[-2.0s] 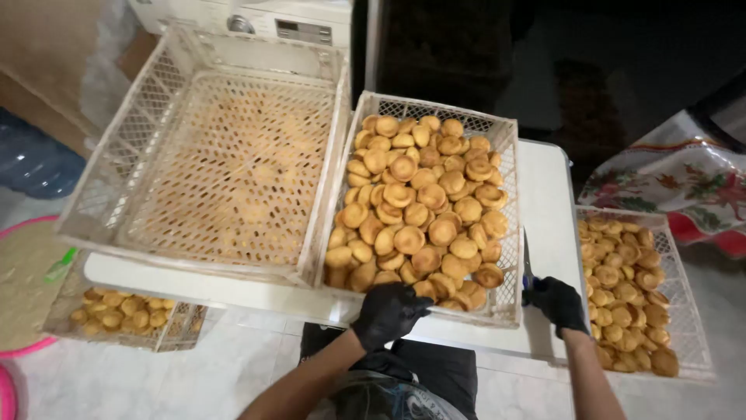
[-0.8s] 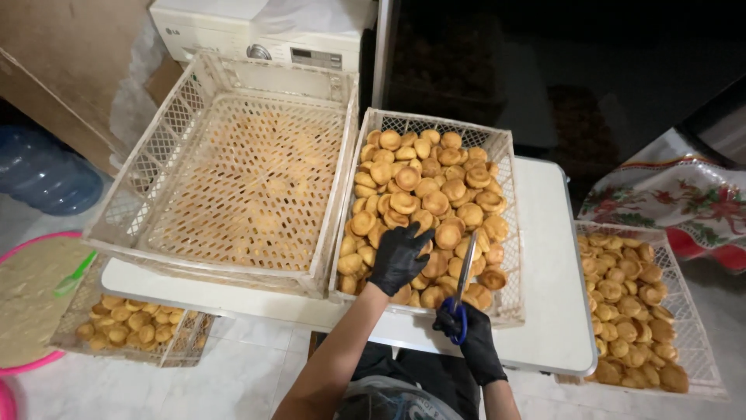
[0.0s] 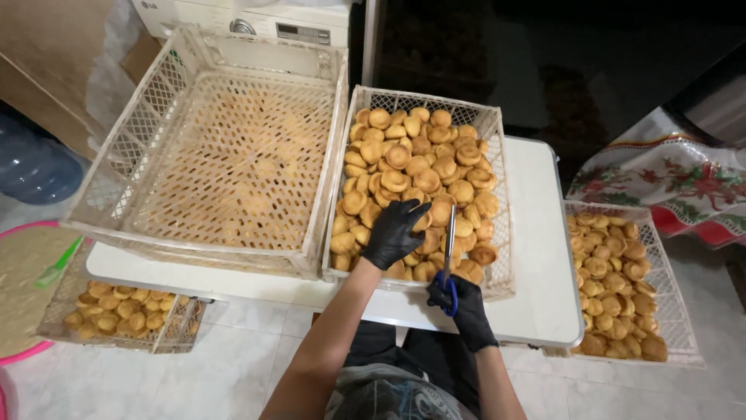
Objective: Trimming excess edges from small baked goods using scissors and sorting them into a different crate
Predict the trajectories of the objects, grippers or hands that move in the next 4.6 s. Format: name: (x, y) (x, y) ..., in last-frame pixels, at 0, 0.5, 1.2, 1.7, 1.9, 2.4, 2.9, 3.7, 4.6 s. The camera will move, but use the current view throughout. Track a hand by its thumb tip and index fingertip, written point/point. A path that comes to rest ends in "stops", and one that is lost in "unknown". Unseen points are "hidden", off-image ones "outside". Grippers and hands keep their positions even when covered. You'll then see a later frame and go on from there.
blue-handled scissors: (448, 264) (438, 287) (430, 290) (422, 291) (418, 293) (429, 300) (442, 299) (421, 307) (437, 291)
small round golden pastry: (420, 218) (422, 221) (406, 219) (421, 252) (416, 257) (247, 166) (257, 102) stops
small round golden pastry: hidden hidden hidden hidden hidden hidden (406, 233) (407, 236) (366, 200)
left hand: (423, 234)/(430, 206) (419, 235)/(411, 202) (410, 233)/(396, 202) (423, 271)/(411, 224) (416, 276)/(407, 229) (407, 238)/(399, 210) (410, 247)/(402, 229) (410, 255)/(395, 220) (382, 225)/(370, 194)
right hand: (424, 294)/(434, 290) (428, 301)/(429, 320) (431, 319)/(420, 311) (414, 314)/(411, 312) (406, 319)/(414, 319) (427, 328)/(430, 311) (433, 328)/(436, 325) (426, 341)/(417, 327) (417, 319)/(427, 326)

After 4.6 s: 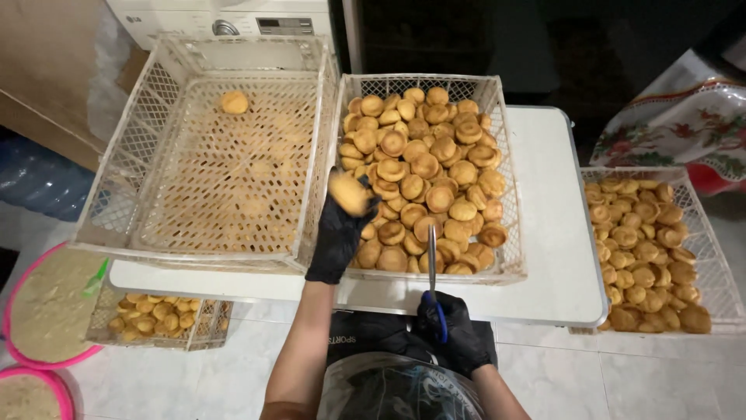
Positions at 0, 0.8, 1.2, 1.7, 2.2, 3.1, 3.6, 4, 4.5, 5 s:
blue-handled scissors: (432, 280) (433, 282) (429, 284) (411, 296) (408, 294) (420, 287) (417, 284) (422, 281) (407, 293) (405, 292)
small round golden pastry: (349, 194) (265, 137) stops
small round golden pastry: hidden hidden (381, 237) (379, 230) (402, 248) (176, 163) stops
small round golden pastry: hidden hidden hidden hidden hidden hidden (360, 244) (350, 230) (362, 224) (369, 231)
left hand: (370, 217)/(355, 186) (366, 262)/(358, 235) (386, 244)/(383, 219) (386, 245)/(371, 214) (401, 271)/(389, 233) (381, 255)/(371, 233) (376, 262)/(372, 245) (365, 221)/(373, 199) (380, 238)/(368, 204) (386, 252)/(372, 212)
right hand: (413, 309)/(425, 316) (420, 307)/(426, 311) (416, 308)/(422, 311) (429, 322)/(416, 309) (416, 306)/(408, 306) (407, 311)/(410, 314) (407, 310)/(408, 307) (418, 300)/(422, 304) (399, 317)/(401, 323) (399, 325)/(396, 315)

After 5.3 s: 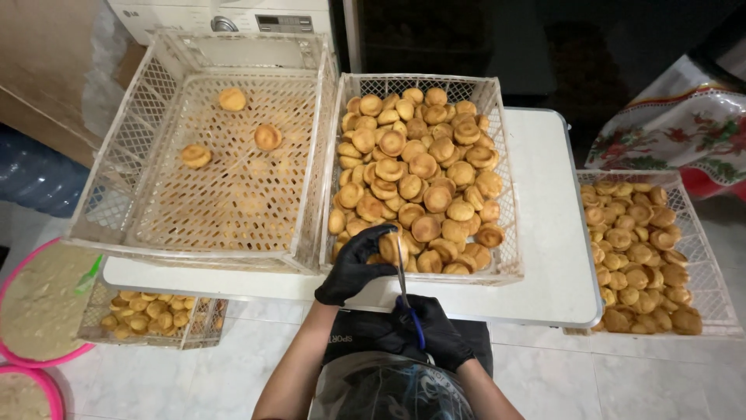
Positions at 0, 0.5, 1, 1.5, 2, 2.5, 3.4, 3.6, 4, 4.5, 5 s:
blue-handled scissors: (403, 288) (425, 274) (430, 276) (424, 276) (422, 276) (420, 276) (418, 277) (408, 289) (402, 290) (405, 287) (412, 278)
small round golden pastry: (393, 247) (316, 189) (166, 197) stops
small round golden pastry: hidden hidden hidden hidden (377, 209) (381, 213) (391, 222) (388, 222) (382, 217) (398, 240) (394, 245)
left hand: (395, 269)/(388, 225) (339, 203)/(322, 160) (402, 262)/(397, 212) (369, 226)/(361, 198) (380, 222)/(367, 197) (382, 223)/(378, 210) (386, 231)/(381, 204) (388, 237)/(374, 205) (384, 238)/(366, 202) (397, 259)/(390, 219) (389, 256)/(385, 223)
right hand: (394, 319)/(399, 319) (413, 298)/(413, 299) (418, 299)/(419, 308) (410, 302)/(412, 301) (407, 302)/(415, 305) (405, 301)/(411, 306) (409, 302)/(410, 300) (399, 309)/(402, 318) (396, 311)/(403, 325) (394, 305)/(399, 315) (396, 312)/(409, 316)

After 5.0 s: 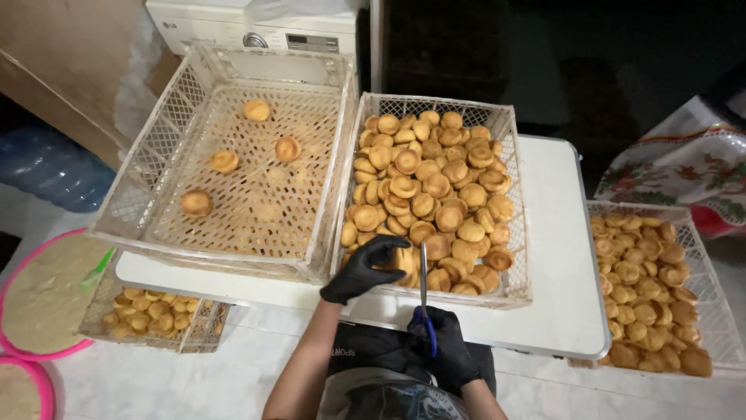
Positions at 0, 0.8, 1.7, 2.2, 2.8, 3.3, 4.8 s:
blue-handled scissors: (423, 295) (431, 297) (424, 298) (426, 299) (447, 284) (467, 281) (439, 306)
small round golden pastry: (404, 261) (250, 162) stops
small round golden pastry: hidden (403, 272) (403, 224) (414, 244) (339, 202) (186, 199) (186, 199)
left hand: (402, 271)/(400, 239) (406, 285)/(402, 265) (410, 244)/(391, 199) (418, 269)/(414, 224) (393, 224)/(383, 188) (458, 256)/(457, 236) (417, 254)/(399, 214)
right hand: (406, 329)/(418, 332) (417, 321)/(424, 326) (413, 353)/(418, 357) (411, 330)/(413, 322) (430, 310)/(435, 314) (461, 296)/(464, 306) (440, 333)/(443, 321)

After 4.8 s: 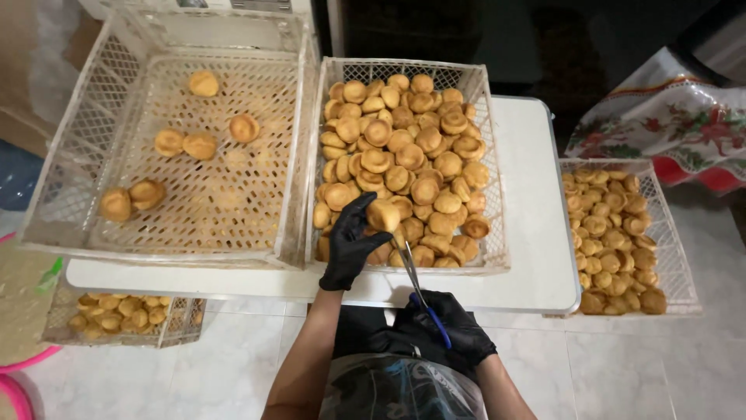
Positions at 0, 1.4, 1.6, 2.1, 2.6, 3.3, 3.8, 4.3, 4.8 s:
blue-handled scissors: (416, 286) (440, 270) (441, 267) (436, 269) (414, 285) (412, 280) (431, 267) (427, 269) (420, 271)
small round golden pastry: (384, 215) (190, 100) stops
small round golden pastry: hidden hidden hidden (402, 212) (390, 210) (415, 234) (264, 155) (173, 180) (173, 180)
left hand: (391, 236)/(369, 195) (405, 249)/(404, 239) (400, 248)/(405, 231) (398, 227)/(392, 193) (393, 231)/(370, 189) (406, 258)/(396, 215) (344, 180)/(319, 146) (377, 240)/(373, 228) (380, 228)/(374, 195)
right hand: (419, 314)/(422, 300) (423, 291)/(429, 293) (423, 291)/(435, 295) (419, 292)/(428, 294) (410, 302)/(408, 303) (403, 306)/(403, 303) (417, 289)/(423, 295) (414, 296)/(419, 296) (407, 298)/(409, 297)

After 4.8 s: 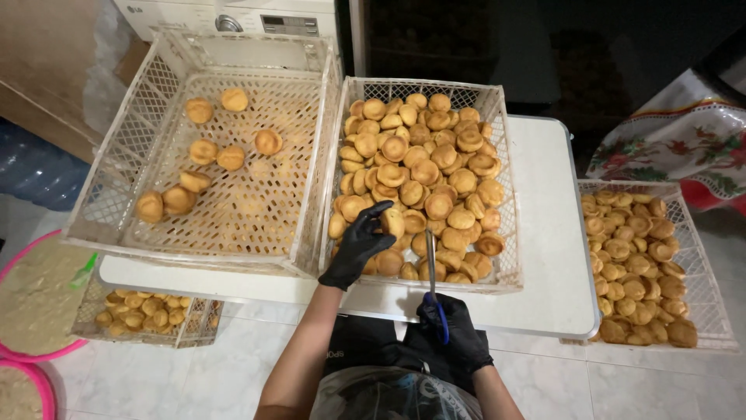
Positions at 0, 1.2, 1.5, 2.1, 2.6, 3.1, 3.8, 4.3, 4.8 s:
blue-handled scissors: (432, 283) (418, 291) (429, 284) (423, 287) (426, 284) (414, 295) (412, 291) (433, 286) (428, 285)
small round golden pastry: (392, 222) (404, 254) (269, 172) (209, 206) stops
small round golden pastry: hidden hidden hidden (390, 235) (391, 226) (395, 224) (421, 256) (251, 195) (235, 174)
left hand: (394, 239)/(389, 207) (405, 271)/(401, 233) (364, 217)/(344, 178) (385, 243)/(390, 225) (382, 227)/(376, 202) (394, 241)/(379, 205) (410, 276)/(402, 222) (385, 223)/(376, 184) (358, 218)/(366, 196)
right hand: (419, 310)/(421, 310) (413, 318)/(419, 325) (418, 306)/(422, 309) (413, 317)/(416, 309) (411, 314)/(414, 307) (410, 329)/(407, 318) (407, 328)/(408, 321) (421, 310)/(424, 308) (418, 309)/(426, 312)

